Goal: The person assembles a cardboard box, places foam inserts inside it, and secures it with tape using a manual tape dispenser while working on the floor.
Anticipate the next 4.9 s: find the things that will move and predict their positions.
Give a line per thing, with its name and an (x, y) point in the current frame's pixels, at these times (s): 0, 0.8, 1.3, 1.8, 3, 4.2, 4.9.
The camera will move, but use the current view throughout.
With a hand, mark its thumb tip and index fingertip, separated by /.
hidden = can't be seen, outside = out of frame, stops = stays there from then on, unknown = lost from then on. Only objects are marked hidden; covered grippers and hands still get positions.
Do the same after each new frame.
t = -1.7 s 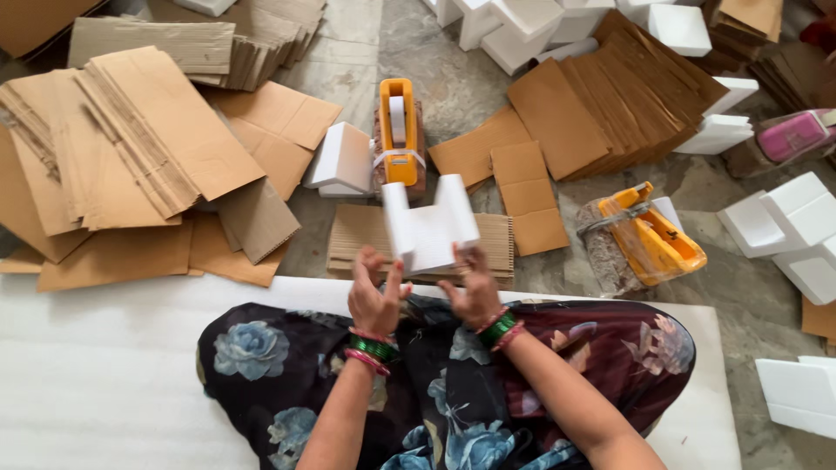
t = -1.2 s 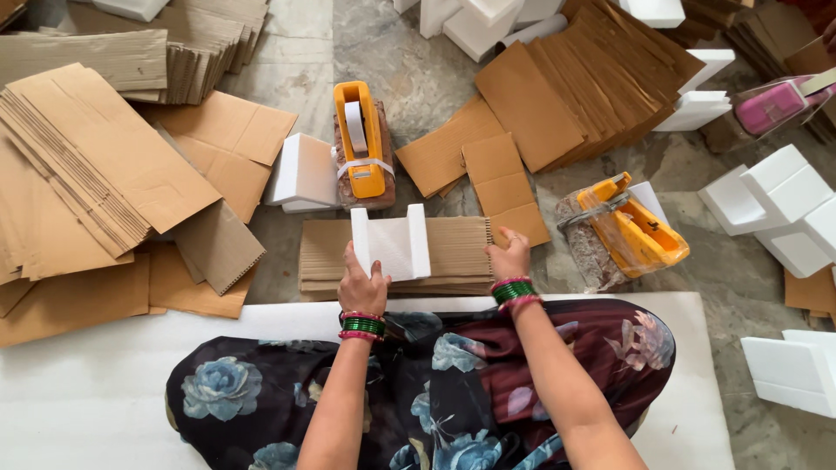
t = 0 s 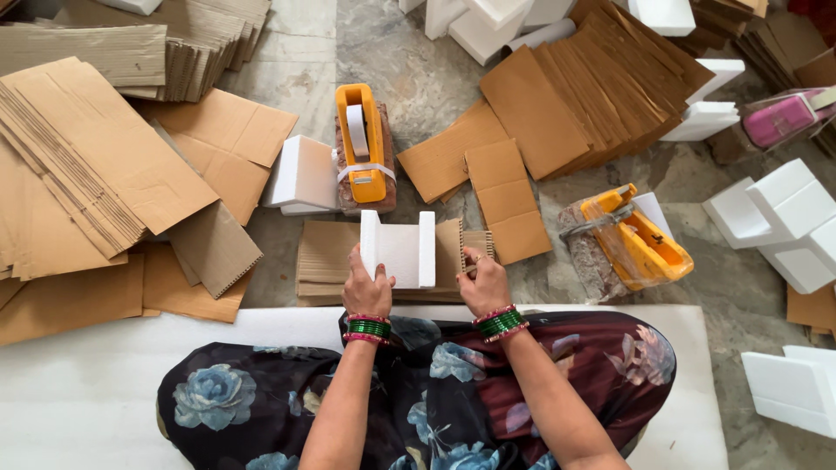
corrugated cardboard strip: (392, 255) (392, 261) (402, 261) (397, 259) (407, 268) (408, 263) (401, 254)
left hand: (383, 265)/(360, 244) (388, 281)/(362, 255) (343, 279)/(304, 275) (348, 287)/(305, 273) (401, 288)/(368, 263) (384, 253)/(371, 242) (383, 241)/(355, 221)
right hand: (460, 274)/(465, 249) (421, 269)/(442, 249) (425, 260)/(444, 237) (425, 260)/(443, 238) (423, 258)/(436, 233) (423, 258)/(440, 228) (419, 240)/(428, 233)

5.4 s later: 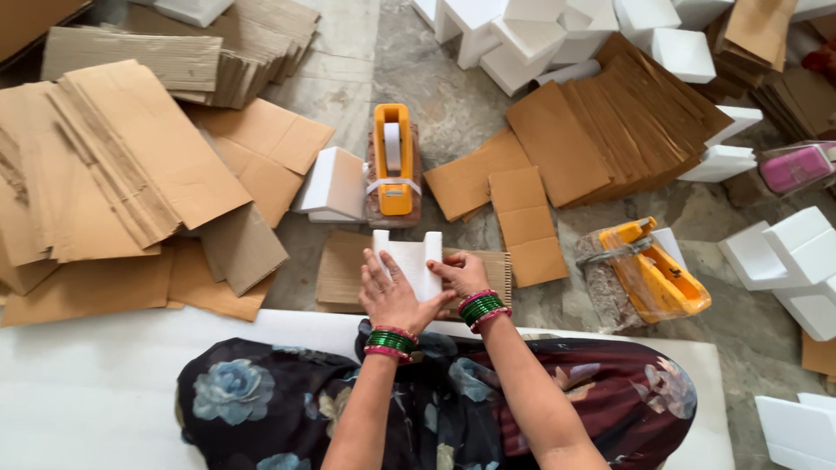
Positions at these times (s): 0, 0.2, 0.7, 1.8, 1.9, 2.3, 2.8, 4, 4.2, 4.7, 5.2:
white U-shaped foam insert: (408, 265) (403, 262) (403, 265) (407, 290) (406, 290) (399, 292) hidden (406, 265) (408, 265) stops
creased brown cardboard strip: (526, 225) (526, 225) (524, 222) (423, 260) (419, 261) (421, 266) (428, 272) (405, 272) (407, 271) stops
left hand: (450, 289)/(378, 250) (449, 290)/(377, 247) (443, 293)/(374, 251) (443, 307)/(409, 259) (438, 292)/(398, 256) (394, 291)/(385, 273) (394, 288)/(351, 254) (381, 286)/(371, 258) (385, 280)/(377, 255) (384, 282)/(378, 252) (389, 282)/(382, 247)
right hand: (432, 261)/(442, 262) (431, 262)/(441, 266) (500, 255)/(550, 229) (435, 289)/(435, 254) (419, 270)/(423, 244) (420, 275)/(402, 219) (405, 279)/(401, 230) (428, 258)/(435, 228) (426, 264)/(440, 224) (418, 275)/(444, 213) (422, 316)/(431, 230)

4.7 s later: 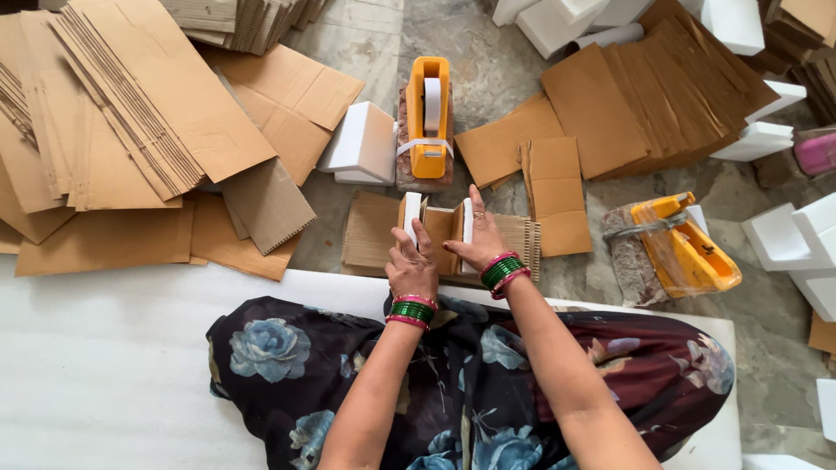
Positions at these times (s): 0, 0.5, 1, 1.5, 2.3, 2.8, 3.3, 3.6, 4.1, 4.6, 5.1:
creased brown cardboard strip: (440, 239) (442, 242) (442, 246) (439, 239) (432, 245) (431, 246) (431, 249) stops
left hand: (413, 251)/(412, 219) (414, 252)/(412, 215) (406, 255)/(411, 222) (443, 258)/(447, 226) (440, 245)/(438, 212) (438, 246)/(438, 214) (437, 248)/(435, 212) (438, 244)/(437, 214) (441, 236)/(439, 231) (446, 235)/(443, 222) (446, 220)/(441, 212)
right hand: (446, 246)/(478, 185) (449, 287)/(465, 201) (453, 282)/(467, 203) (455, 272)/(460, 207) (450, 280)/(462, 210) (448, 282)/(461, 213) (447, 280)/(459, 216) (450, 282)/(466, 210) (455, 243)/(475, 208) stops

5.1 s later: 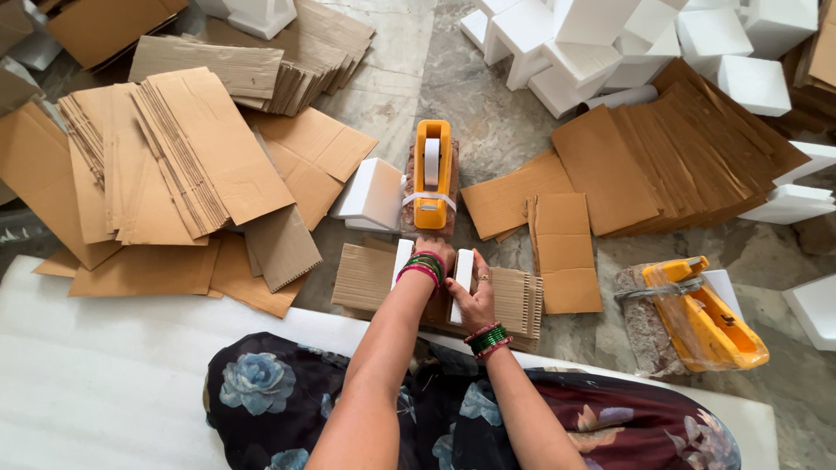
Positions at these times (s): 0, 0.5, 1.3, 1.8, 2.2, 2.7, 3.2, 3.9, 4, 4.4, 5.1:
creased brown cardboard strip: (435, 295) (435, 296) (413, 297) (410, 298) (411, 299) (412, 300) (430, 294) stops
left hand: (449, 260)/(445, 252) (446, 262)/(443, 258) (434, 261)/(430, 257) (428, 267)/(422, 259) (431, 264)/(425, 257) (432, 267)/(431, 260) (448, 260)/(446, 256) (455, 247)/(455, 237) (445, 266)/(445, 251) (442, 360)/(442, 318) (375, 310)/(355, 297)

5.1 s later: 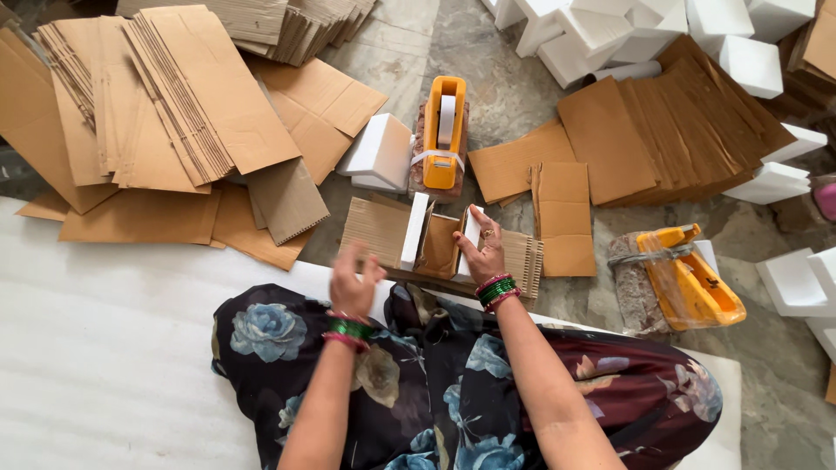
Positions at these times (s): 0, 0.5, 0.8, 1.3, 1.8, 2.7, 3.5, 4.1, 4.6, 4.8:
white U-shaped foam insert: (441, 240) (443, 236) (438, 236) (438, 238) (442, 238) (437, 241) (436, 235) (428, 229) stops
left hand: (382, 262)/(363, 247) (441, 255)/(413, 236) (416, 249)/(396, 224) (426, 255)/(392, 215) (421, 255)/(393, 215) (415, 222)/(419, 198) (421, 215)/(417, 203) (431, 210)/(415, 184) (432, 211)/(416, 191) (428, 209)/(414, 191)
right hand: (456, 236)/(472, 207) (455, 235)/(472, 206) (458, 234)/(472, 209) (518, 255)/(541, 252) (477, 248)/(478, 237) (443, 269)/(446, 253) (435, 272)/(446, 247) (418, 261)/(432, 243) (433, 261)/(444, 240) (466, 209)/(483, 197)

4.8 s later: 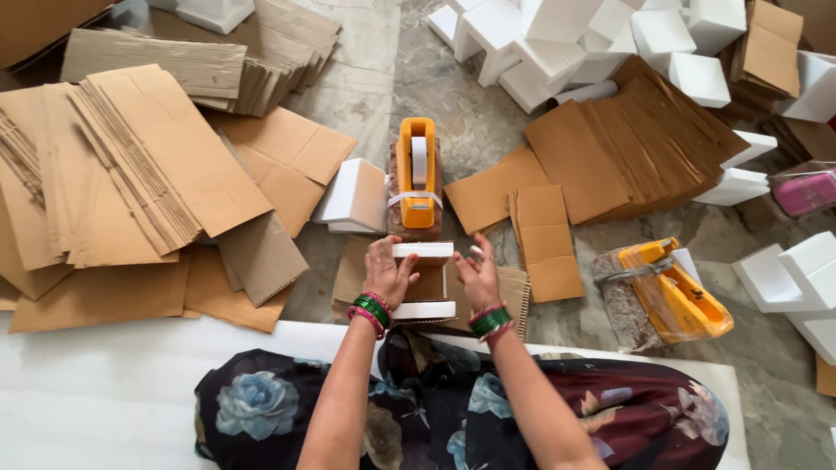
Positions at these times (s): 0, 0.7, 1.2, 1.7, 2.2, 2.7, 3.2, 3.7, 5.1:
white U-shaped foam insert: (422, 281) (415, 280) (414, 278) (413, 281) (411, 288) (414, 291) (443, 268) stops
corrugated cardboard strip: (422, 289) (415, 290) (414, 290) (413, 292) (411, 296) (414, 299) (443, 283) stops
creased brown cardboard strip: (425, 282) (418, 281) (417, 279) (418, 281) (417, 287) (422, 289) (447, 272) (435, 272) (437, 270)
left hand: (417, 259)/(400, 242) (413, 256)/(406, 240) (412, 253)/(404, 241) (413, 261)/(403, 243) (411, 266)/(402, 249) (413, 272)/(404, 254) (445, 246)/(435, 229) (433, 200)/(422, 202) (434, 241)/(412, 221)
right hand: (455, 255)/(471, 241) (434, 191)/(431, 195) (440, 273)/(441, 273) (443, 258)/(448, 252) (427, 222)/(432, 228) (442, 245)/(442, 238) (452, 249)/(453, 229) (449, 252)/(450, 234) (458, 251)/(448, 236)

